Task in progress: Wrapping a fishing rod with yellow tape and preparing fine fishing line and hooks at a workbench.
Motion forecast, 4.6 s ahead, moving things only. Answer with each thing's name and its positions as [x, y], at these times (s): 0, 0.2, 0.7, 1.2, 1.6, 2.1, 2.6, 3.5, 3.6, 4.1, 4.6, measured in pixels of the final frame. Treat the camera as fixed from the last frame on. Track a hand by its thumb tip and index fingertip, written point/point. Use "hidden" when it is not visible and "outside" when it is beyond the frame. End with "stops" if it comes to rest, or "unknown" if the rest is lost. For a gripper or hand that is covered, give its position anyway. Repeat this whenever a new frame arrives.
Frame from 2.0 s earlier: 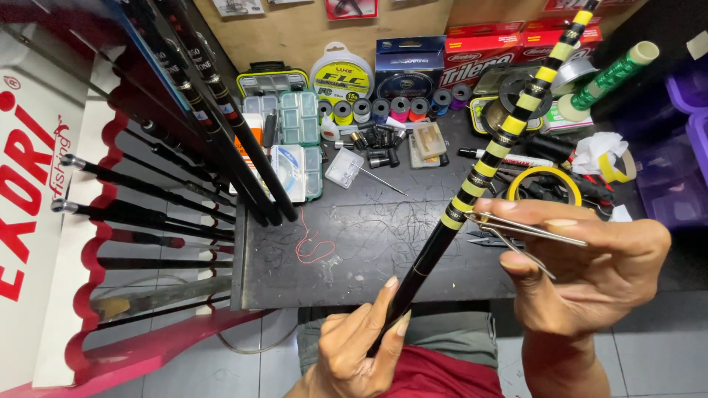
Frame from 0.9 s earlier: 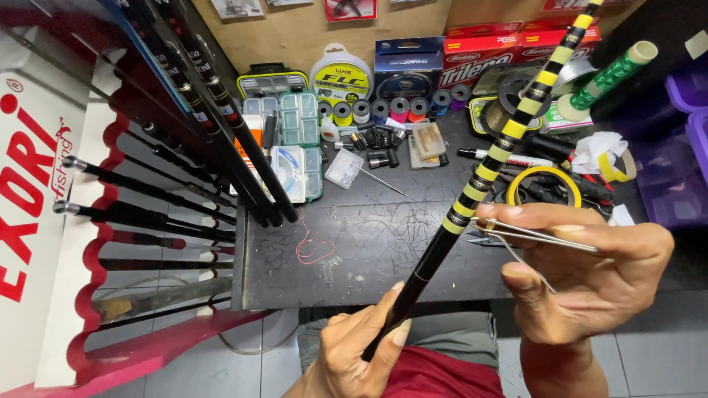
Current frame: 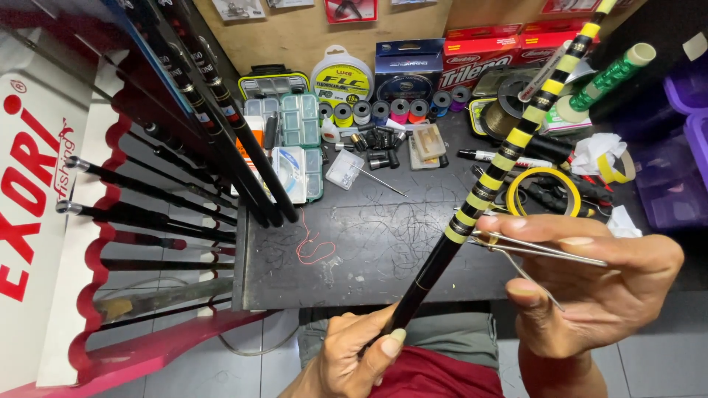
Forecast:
black fishing rod with yellow tape bands: [445, 252] [445, 252] [444, 253] [443, 252] [446, 254] [449, 257] [393, 246] [370, 191] [365, 176] [295, 219] [306, 276]
metal thread bobbin holder: [525, 253] [523, 251] [516, 252] [516, 251] [520, 252] [524, 259] [533, 239] [564, 257] stops
left hand: [395, 335]/[414, 295] [400, 331]/[400, 290] [402, 329]/[393, 292] [401, 329]/[395, 291] [402, 335]/[403, 291] [397, 338]/[417, 295] [369, 321]/[373, 287] [352, 265]/[375, 246] [347, 251]/[372, 223] [314, 147]/[327, 185] [323, 34]/[310, 82]
right hand: [521, 288]/[589, 250] [516, 285]/[585, 247] [510, 288]/[574, 253] [508, 287]/[576, 253] [517, 290]/[583, 255] [520, 297]/[587, 260] [532, 243]/[552, 237] [440, 305]/[439, 297] [390, 335]/[389, 322] [314, 391]/[319, 320] [326, 322]/[327, 266]

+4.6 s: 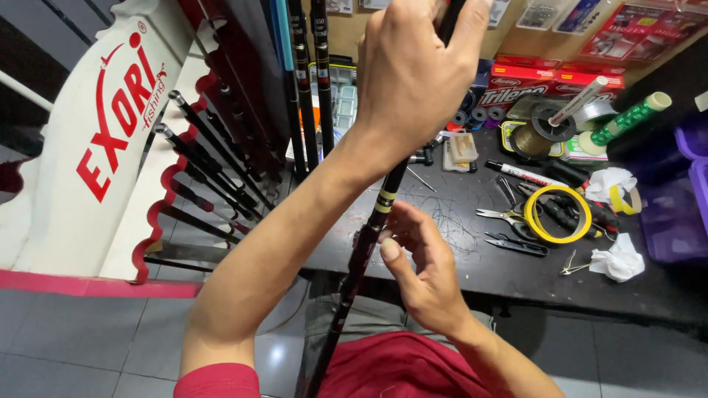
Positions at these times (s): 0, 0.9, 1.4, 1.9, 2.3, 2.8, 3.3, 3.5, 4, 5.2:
black fishing rod with yellow tape bands: [388, 193] [380, 140] [384, 73] [361, 12] [353, 6] [345, 5] outside stops
left hand: outside/[446, 31] [236, 61]/[267, 56] [286, 204]/[292, 210] [305, 216]/[307, 218] stops
right hand: [384, 248]/[387, 208] [358, 168]/[362, 133] [366, 33]/outside outside outside outside outside outside outside outside

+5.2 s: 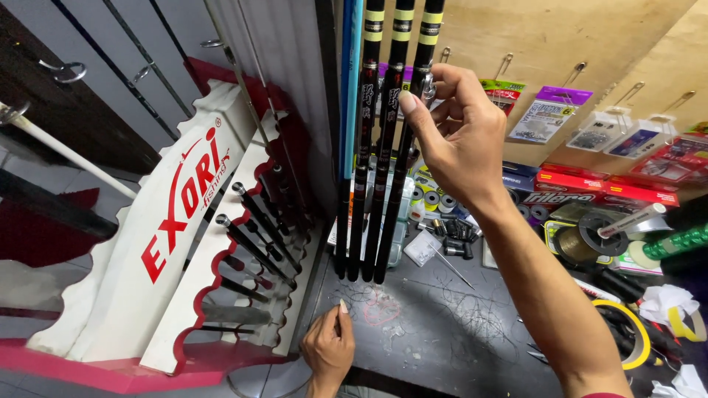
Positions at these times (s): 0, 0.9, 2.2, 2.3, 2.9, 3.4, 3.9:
black fishing rod with yellow tape bands: [407, 135] [398, 193] stops
black telescopic rod with silver end cap: [256, 253] [256, 253] [258, 251] [258, 250] [259, 263] [222, 313] [342, 355]
left hand: [341, 309]/[342, 309] [342, 308]/[343, 310] [261, 242]/[258, 258] [259, 242]/[259, 262] [272, 261]/[265, 263] [269, 323]/[237, 296] outside/[359, 364]
right hand: [404, 98]/[424, 76] [440, 182]/[448, 159] [489, 381]/[478, 376] [488, 383]/[476, 379] [479, 390]/[468, 387] outside outside

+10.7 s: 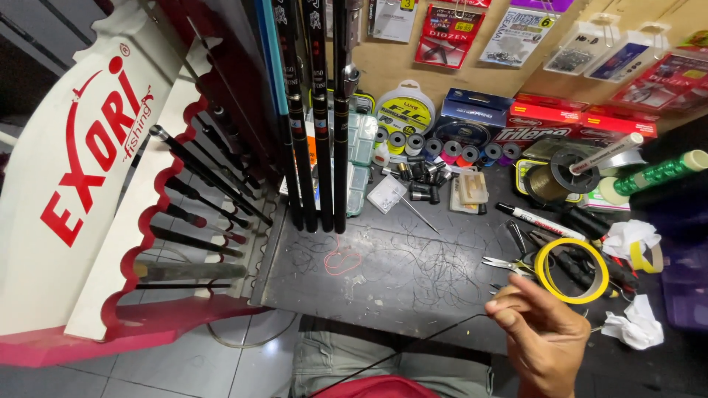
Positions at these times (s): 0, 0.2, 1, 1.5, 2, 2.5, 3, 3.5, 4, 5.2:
black telescopic rod with silver end cap: [404, 348] [394, 353] [450, 328] [455, 321] [478, 333] [466, 322] [461, 308] [453, 304] [452, 303] [462, 309]
right hand: [498, 311]/[516, 276] [501, 318]/[513, 312] [502, 308]/[515, 311] [537, 264]/[552, 270] [495, 337]/[505, 336] [497, 307]/[491, 308] [486, 295]/[491, 284] [484, 293]/[496, 289] [481, 291]/[495, 287] [470, 307]/[487, 300]

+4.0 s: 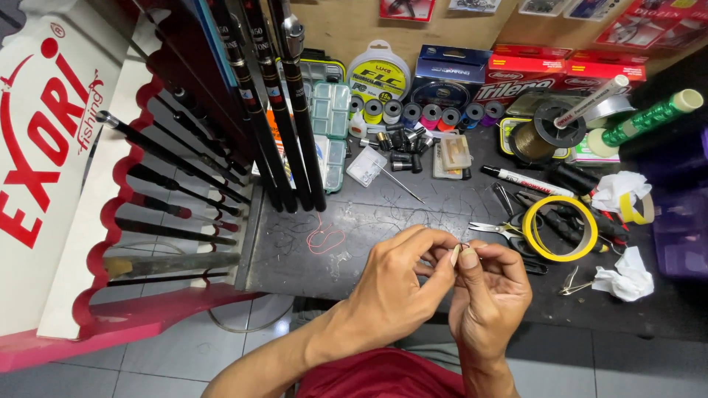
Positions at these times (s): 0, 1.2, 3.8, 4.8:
black telescopic rod with silver end cap: [435, 271] [445, 276] [415, 304] [377, 317]
left hand: [453, 258]/[458, 248] [451, 242]/[456, 245] outside [357, 352]/[356, 335]
right hand: [467, 257]/[480, 252] [455, 274]/[472, 265] [448, 287]/[456, 274] [497, 228]/[496, 229]

